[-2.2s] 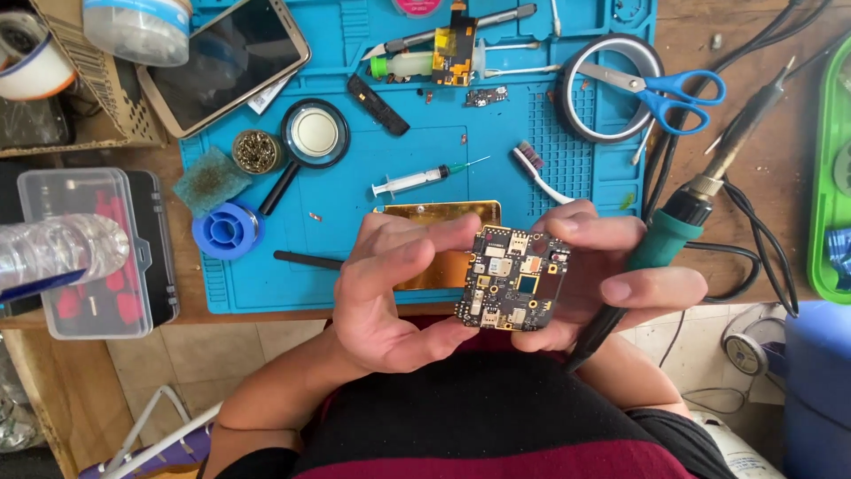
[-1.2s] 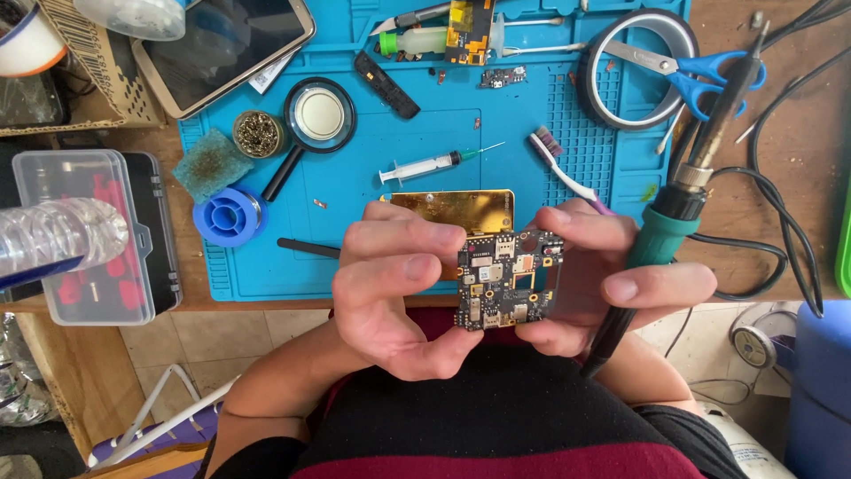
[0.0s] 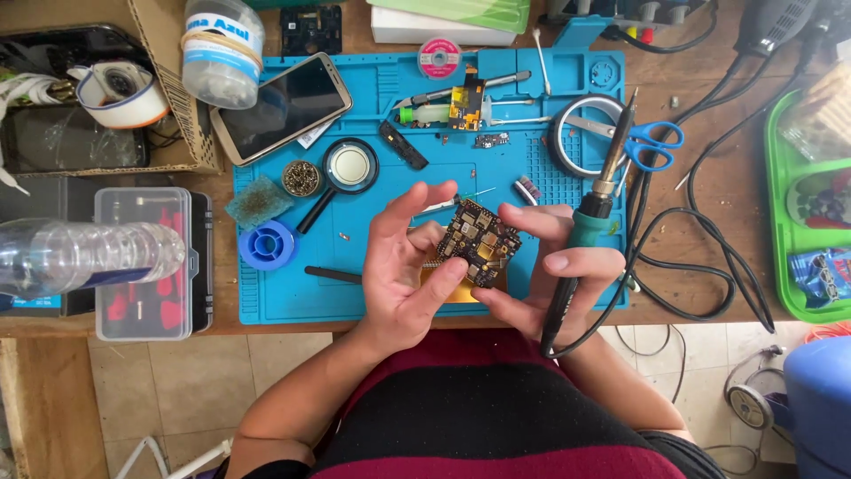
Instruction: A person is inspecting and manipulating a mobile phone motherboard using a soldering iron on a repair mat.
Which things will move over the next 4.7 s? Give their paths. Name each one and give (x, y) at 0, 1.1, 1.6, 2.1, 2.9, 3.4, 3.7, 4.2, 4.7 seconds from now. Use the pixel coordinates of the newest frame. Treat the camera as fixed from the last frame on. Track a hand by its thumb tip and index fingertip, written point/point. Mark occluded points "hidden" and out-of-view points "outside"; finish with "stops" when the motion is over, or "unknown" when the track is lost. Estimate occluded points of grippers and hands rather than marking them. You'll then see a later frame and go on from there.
phone motherboard: (477, 243) (468, 263) (460, 268) (452, 275) (453, 267) (452, 269) (452, 272) (450, 276) (451, 280)
soldering iron with green grip: (590, 221) (585, 216) (595, 218) (570, 220) (563, 214) (560, 213) (558, 214) (555, 217) (563, 221)
left hand: (456, 264)/(422, 193) (419, 261)/(461, 219) (404, 269)/(480, 212) (407, 244)/(492, 222) (408, 235)/(486, 208) (406, 238)/(484, 206) (406, 242)/(485, 206) (402, 247)/(486, 212) (406, 248)/(489, 215)
right hand: (482, 294)/(555, 268) (472, 313)/(550, 258) (477, 326)/(554, 264) (466, 318)/(532, 265) (464, 298)/(527, 260) (468, 305)/(525, 261) (472, 305)/(526, 260) (484, 306)/(527, 262) (484, 312)/(532, 269)

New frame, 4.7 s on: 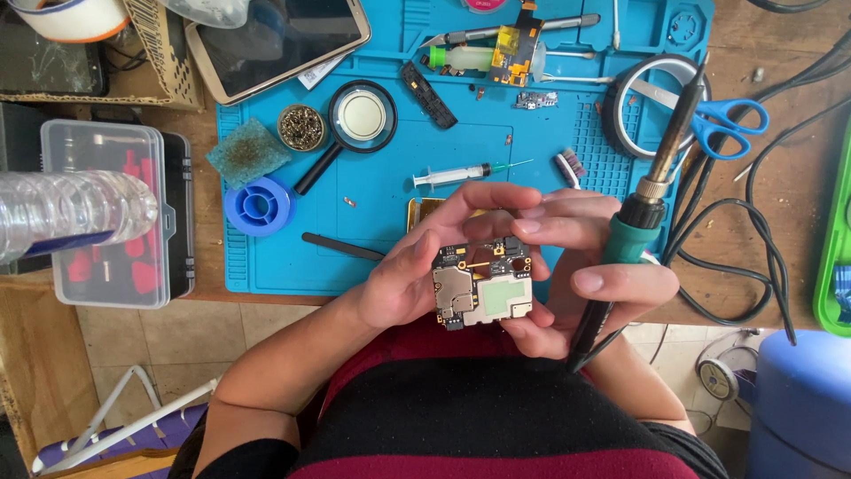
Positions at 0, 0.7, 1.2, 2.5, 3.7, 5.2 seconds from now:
phone motherboard: (481, 282) (483, 286) (483, 292) (478, 294) (489, 315) (504, 294)
soldering iron with green grip: (634, 228) (639, 231) (639, 234) (641, 236) (651, 240) (671, 240)
left hand: (433, 244)/(530, 201) (433, 248)/(531, 210) (434, 249)/(536, 215) (432, 251)/(537, 226) (442, 265)/(537, 236) (447, 261)/(549, 227)
right hand: (514, 321)/(587, 284) (511, 319)/(591, 291) (511, 330)/(593, 289) (498, 334)/(594, 293) (512, 360)/(616, 302) (531, 332)/(624, 299)

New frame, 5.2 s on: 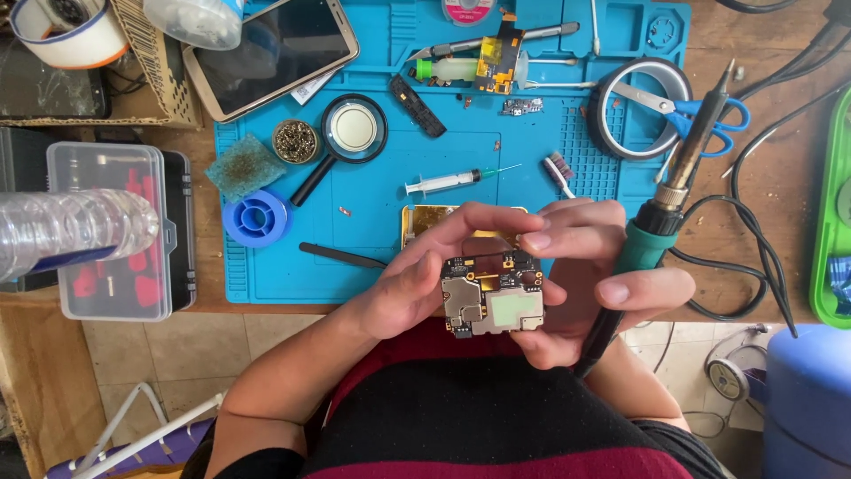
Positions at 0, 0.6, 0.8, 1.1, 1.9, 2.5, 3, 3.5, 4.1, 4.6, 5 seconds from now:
phone motherboard: (492, 294) (480, 300) (486, 298) (485, 299) (477, 295) (477, 287) (505, 237) (522, 254) (518, 267) (520, 261) (503, 253)
soldering iron with green grip: (650, 236) (637, 235) (646, 235) (642, 234) (630, 231) (637, 237) (636, 194) (647, 214) (628, 200) (627, 196) (616, 197)
left hand: (433, 262)/(535, 228) (426, 269)/(533, 232) (430, 263)/(537, 228) (433, 263)/(533, 228) (423, 258)/(505, 215) (453, 279)/(481, 230) (479, 285)/(487, 222) (481, 261)/(475, 214) (490, 338)/(442, 248) (524, 302)/(536, 329) (514, 289)/(497, 336)
right hand: (521, 330)/(607, 295) (505, 339)/(596, 293) (512, 340)/(602, 294) (512, 342)/(602, 293) (501, 335)/(592, 286) (495, 312)/(591, 288) (527, 242)/(606, 218) (527, 261)/(609, 252) (517, 240)/(598, 224) (527, 233)/(601, 214) (526, 234)/(588, 219)

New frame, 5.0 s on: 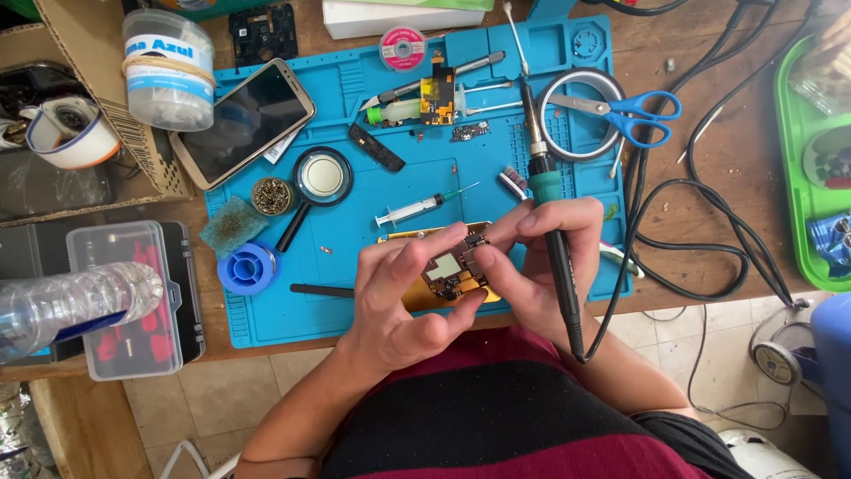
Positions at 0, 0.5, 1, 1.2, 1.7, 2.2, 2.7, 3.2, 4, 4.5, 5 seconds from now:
soldering iron with green grip: (549, 202) (548, 208) (543, 211) (557, 210) (547, 210) (550, 211) (578, 204) (583, 204) (564, 203) (545, 209) (552, 208)
left hand: (484, 299)/(446, 344) (489, 302)/(457, 340) (490, 303)/(461, 349) (489, 300)/(465, 345) (489, 302)/(469, 348) (492, 341)/(428, 338) (396, 360)/(341, 197) (461, 370)/(374, 261) (467, 377)/(379, 282) (469, 374)/(386, 288) (471, 371)/(384, 287)
right hand: (478, 247)/(528, 225) (470, 254)/(523, 238) (468, 255)/(515, 239) (474, 255)/(525, 246) (465, 256)/(521, 245) (467, 261)/(525, 248) (505, 250)/(559, 237) (507, 254)/(559, 241) (496, 257)/(548, 240) (482, 263)/(530, 244) (484, 259)/(533, 243)

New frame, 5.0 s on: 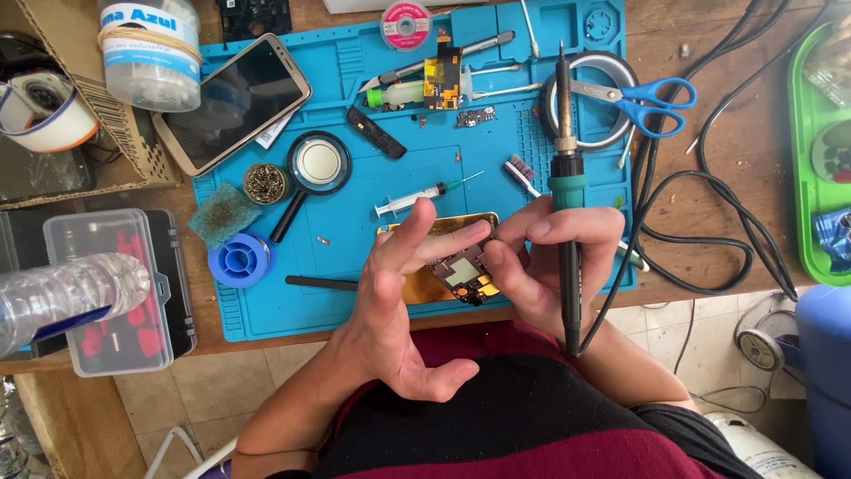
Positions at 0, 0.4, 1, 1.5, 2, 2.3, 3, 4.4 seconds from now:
phone motherboard: (467, 273) (465, 273) (465, 254) (463, 264) (452, 265) (449, 259) (444, 279) (461, 262)
soldering iron with green grip: (568, 200) (564, 198) (575, 199) (564, 198) (586, 201) (565, 203) (557, 212) (567, 205)
left hand: (477, 367)/(393, 283) (475, 368)/(394, 278) (451, 264)/(462, 209) (457, 276)/(444, 239) (443, 277)/(426, 270) (460, 303)/(435, 254) (474, 315)/(447, 227) (475, 295)/(440, 236)
right hand: (493, 251)/(547, 236) (491, 253)/(542, 235) (502, 253)/(554, 236) (497, 241)/(542, 231) (504, 270)/(555, 238) (488, 256)/(541, 243) (484, 268)/(536, 252) (495, 257)/(541, 242)

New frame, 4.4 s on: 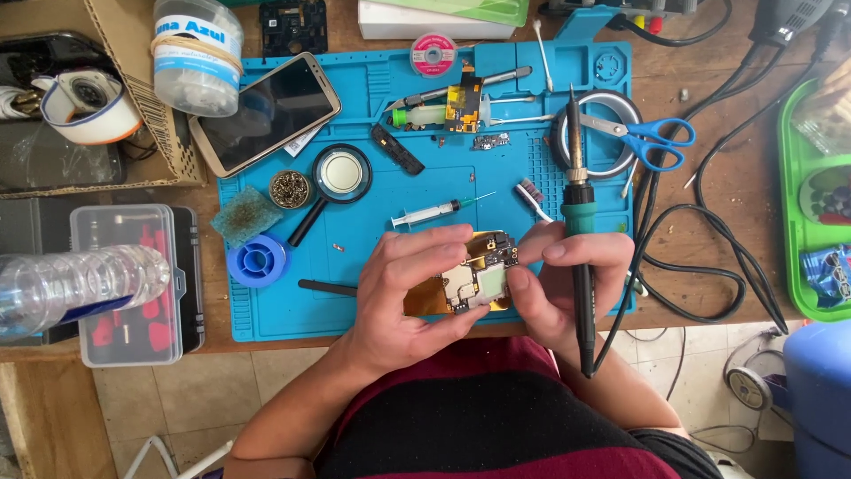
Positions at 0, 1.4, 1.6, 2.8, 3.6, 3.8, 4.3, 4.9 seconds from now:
phone motherboard: (479, 274) (466, 307) (460, 300) (449, 265) (447, 273) (443, 272) (467, 252) (450, 236)
soldering iron with green grip: (580, 226) (592, 234) (574, 241) (577, 272) (569, 277) (563, 278) (599, 254) (601, 239)
left hand: (491, 306)/(463, 248) (416, 295)/(464, 243) (414, 287)/(447, 235) (460, 368)/(339, 279) (468, 338)/(352, 285) (462, 335)/(350, 286) (450, 314)/(373, 246) (451, 275)/(442, 218)
right hand: (510, 271)/(554, 260) (500, 359)/(567, 279) (480, 356)/(551, 287) (463, 322)/(527, 304) (464, 331)/(526, 312) (459, 328)/(520, 310) (486, 314)/(554, 292) (505, 271)/(555, 272)

